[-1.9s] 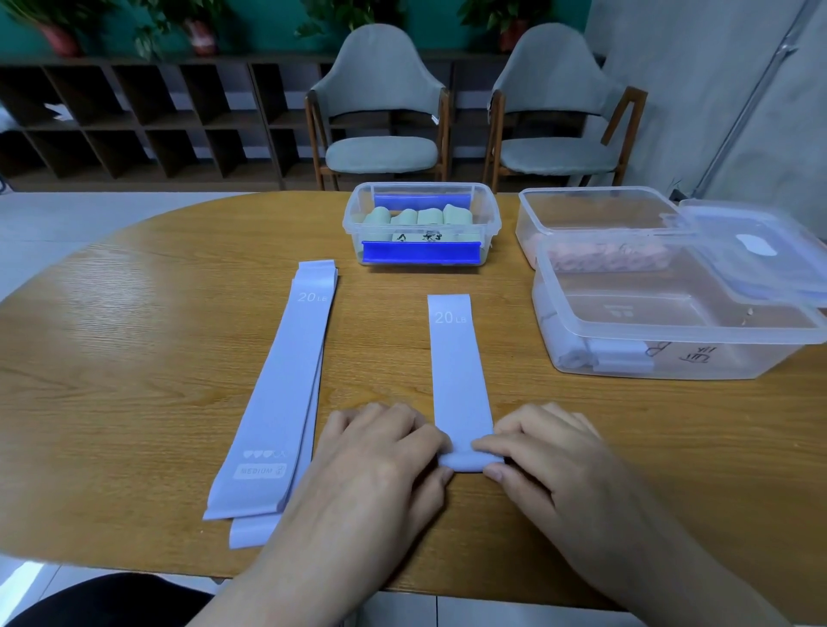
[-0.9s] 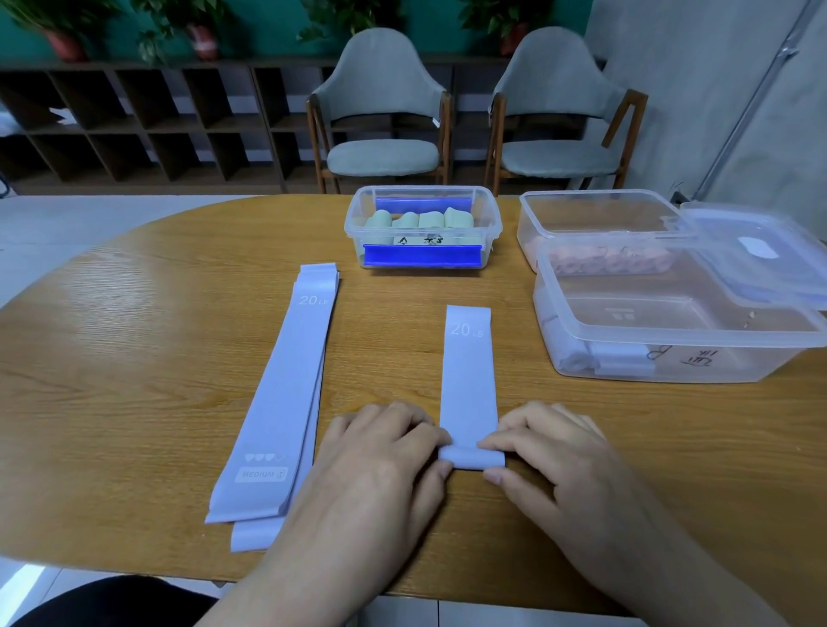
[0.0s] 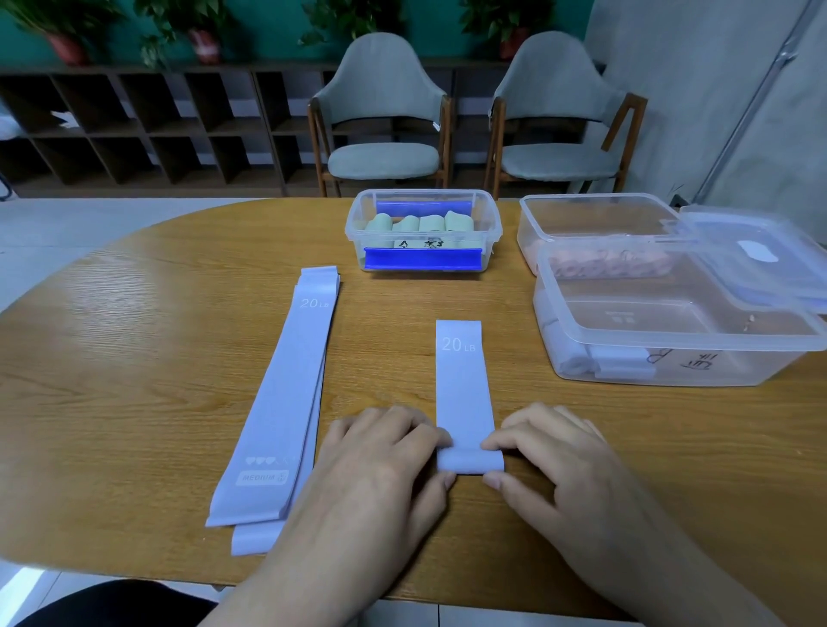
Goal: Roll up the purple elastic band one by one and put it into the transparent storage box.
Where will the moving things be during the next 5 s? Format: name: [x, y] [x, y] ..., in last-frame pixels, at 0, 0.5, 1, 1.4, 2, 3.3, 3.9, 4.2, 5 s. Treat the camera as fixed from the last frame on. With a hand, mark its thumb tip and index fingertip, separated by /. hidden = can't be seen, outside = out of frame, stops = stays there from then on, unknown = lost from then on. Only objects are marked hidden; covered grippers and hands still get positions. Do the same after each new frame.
purple elastic band: [464, 403] [464, 407] [464, 410] [466, 414] [466, 421] [470, 438] [470, 443] [472, 438] [471, 410]
left hand: [449, 476]/[448, 454] [446, 476]/[448, 456] [444, 470]/[447, 454] [446, 470]/[449, 454] [450, 476]/[452, 452] [451, 477]/[453, 454] [450, 469]/[453, 445] [448, 452]/[454, 441] [467, 429]/[462, 390]
right hand: [491, 477]/[482, 458] [491, 472]/[479, 458] [493, 474]/[480, 453] [491, 472]/[478, 453] [489, 477]/[479, 458] [488, 480]/[477, 456] [486, 477]/[474, 451] [483, 466]/[476, 446] [476, 427]/[468, 399]

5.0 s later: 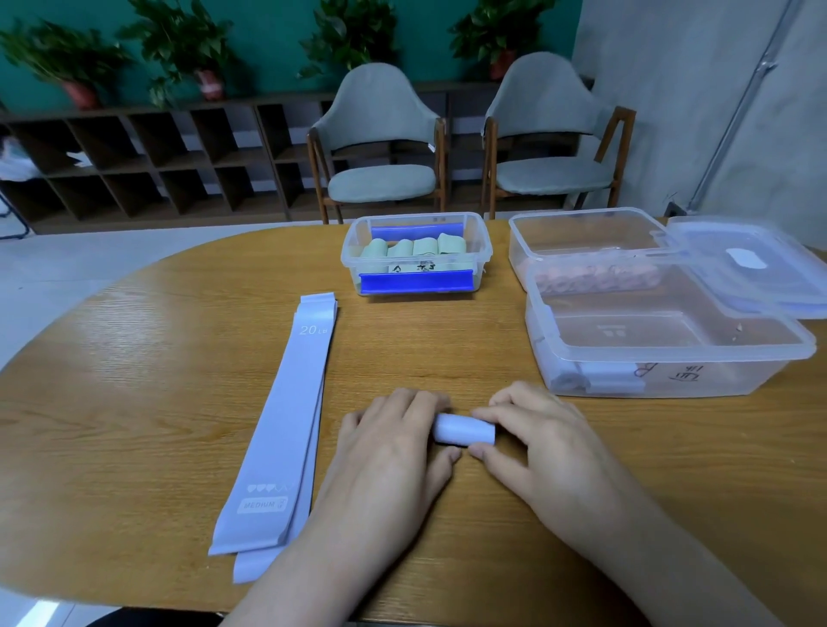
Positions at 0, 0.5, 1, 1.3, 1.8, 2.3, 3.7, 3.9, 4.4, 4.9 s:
purple elastic band: [464, 430] [471, 418] [600, 409] [682, 333] [589, 313] [573, 321] [582, 322] [589, 313] [587, 287] [559, 276]
left hand: [461, 449]/[455, 410] [464, 430]/[467, 396] [601, 394]/[609, 372] [627, 297]/[628, 295] [532, 302]/[524, 270] [542, 302]/[535, 266] [545, 303]/[534, 267] [547, 300]/[536, 267] [605, 323]/[586, 268] [558, 297]/[543, 249]
right hand: [469, 447]/[461, 419] [474, 430]/[467, 404] [606, 407]/[591, 379] [683, 336]/[676, 325] [600, 308]/[617, 297] [570, 323]/[585, 328] [593, 318]/[602, 319] [600, 306]/[605, 309] [584, 283]/[586, 279] [583, 262]/[588, 260]

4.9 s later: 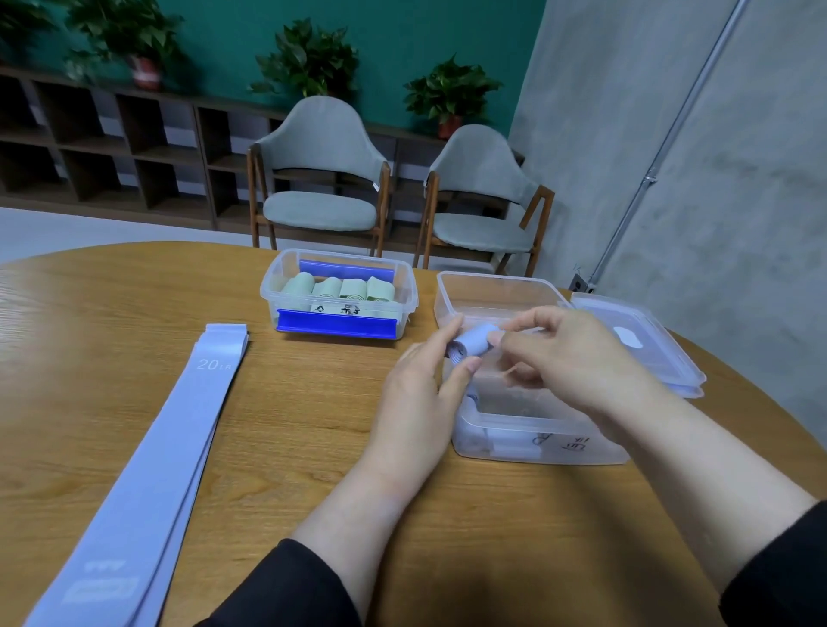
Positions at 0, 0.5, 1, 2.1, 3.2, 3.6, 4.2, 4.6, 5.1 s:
purple elastic band: [473, 341] [498, 344] [494, 375] stops
purple elastic band: [158, 465] [158, 465] [158, 465] [158, 465] [158, 465] [158, 465] [158, 465] [165, 463] [173, 460]
left hand: [470, 362]/[461, 314] [465, 348]/[465, 317] [463, 362]/[456, 322] [467, 364]/[459, 323] [462, 362]/[455, 323] [463, 362]/[455, 323] [453, 342]/[446, 313] [220, 287]/[252, 282] [114, 484]/[137, 452]
right hand: [495, 331]/[499, 330] [499, 356]/[492, 341] [485, 377]/[507, 381] [493, 378]/[499, 372] [496, 373]/[496, 375] [490, 379]/[505, 372] [491, 314]/[510, 331] [281, 387]/[276, 380] [113, 617]/[106, 614]

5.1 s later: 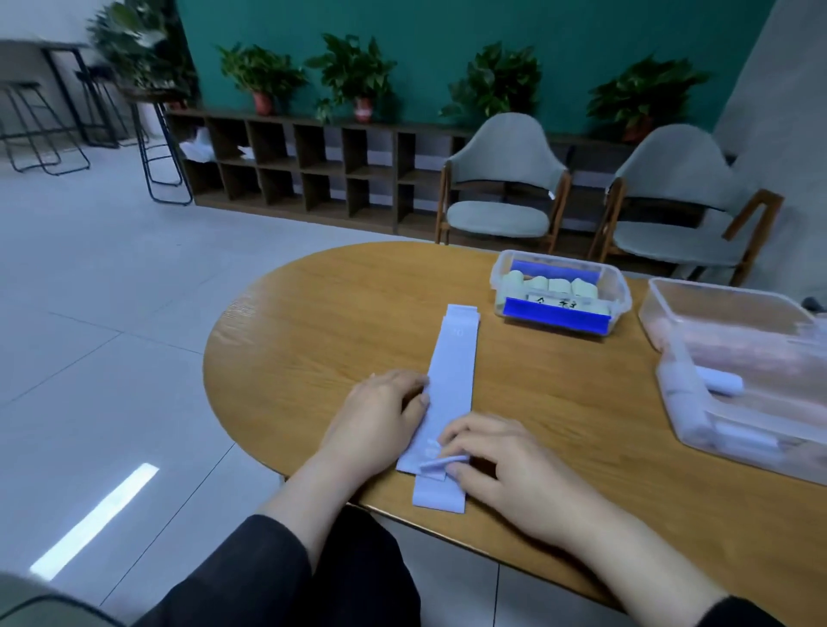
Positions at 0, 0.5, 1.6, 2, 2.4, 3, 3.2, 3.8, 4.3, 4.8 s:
purple elastic band: [447, 392] [523, 412] [610, 433] stops
left hand: [424, 396]/[430, 381] [529, 427]/[498, 386] [616, 530]/[611, 521] [607, 517]/[612, 519] [613, 516]/[611, 518] [601, 503]/[602, 513] [602, 504]/[603, 507] [609, 511]/[604, 496] [608, 495]/[599, 486] [608, 493]/[599, 491]
right hand: [448, 469]/[442, 467] [630, 493]/[608, 483] [639, 541]/[647, 549] [636, 529]/[631, 533] [629, 531]/[627, 528] [631, 521]/[627, 522] [631, 515]/[630, 518] [632, 515]/[626, 512] [630, 514]/[624, 501] [633, 508]/[620, 492]

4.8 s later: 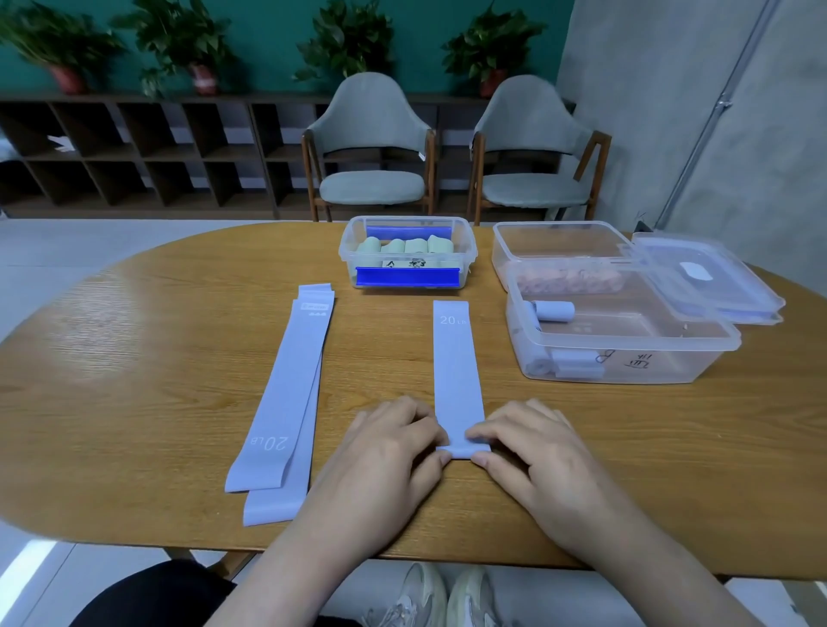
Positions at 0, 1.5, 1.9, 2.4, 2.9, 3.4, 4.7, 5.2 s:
purple elastic band: [457, 383] [458, 389] [458, 391] [458, 394] [456, 398] [457, 400] [461, 407] [460, 411]

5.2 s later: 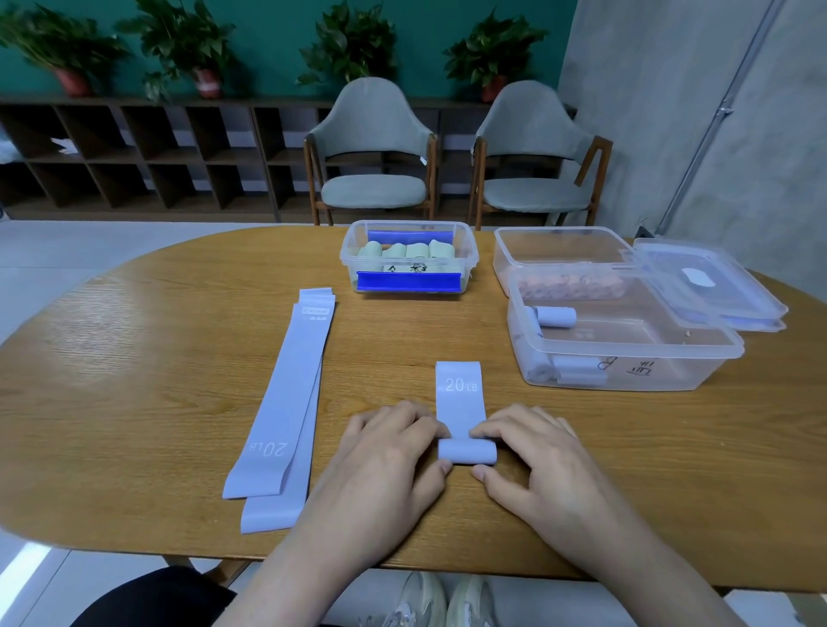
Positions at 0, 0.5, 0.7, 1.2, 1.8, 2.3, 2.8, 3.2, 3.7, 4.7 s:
purple elastic band: [461, 418] [464, 421] [463, 423] [464, 427] [463, 431] [464, 435] [463, 440] [463, 442] [464, 436] [465, 410]
left hand: [448, 459]/[451, 439] [448, 459]/[450, 439] [448, 461]/[450, 439] [448, 462]/[452, 438] [450, 466]/[451, 438] [449, 457]/[450, 437] [449, 460]/[452, 434] [448, 461]/[451, 435] [436, 450]/[452, 428] [459, 422]/[462, 390]
right hand: [475, 472]/[469, 448] [477, 470]/[471, 452] [480, 464]/[469, 449] [478, 472]/[468, 445] [477, 468]/[467, 446] [476, 471]/[469, 444] [476, 473]/[469, 444] [478, 465]/[470, 442] [482, 446]/[472, 435] [468, 418]/[461, 395]

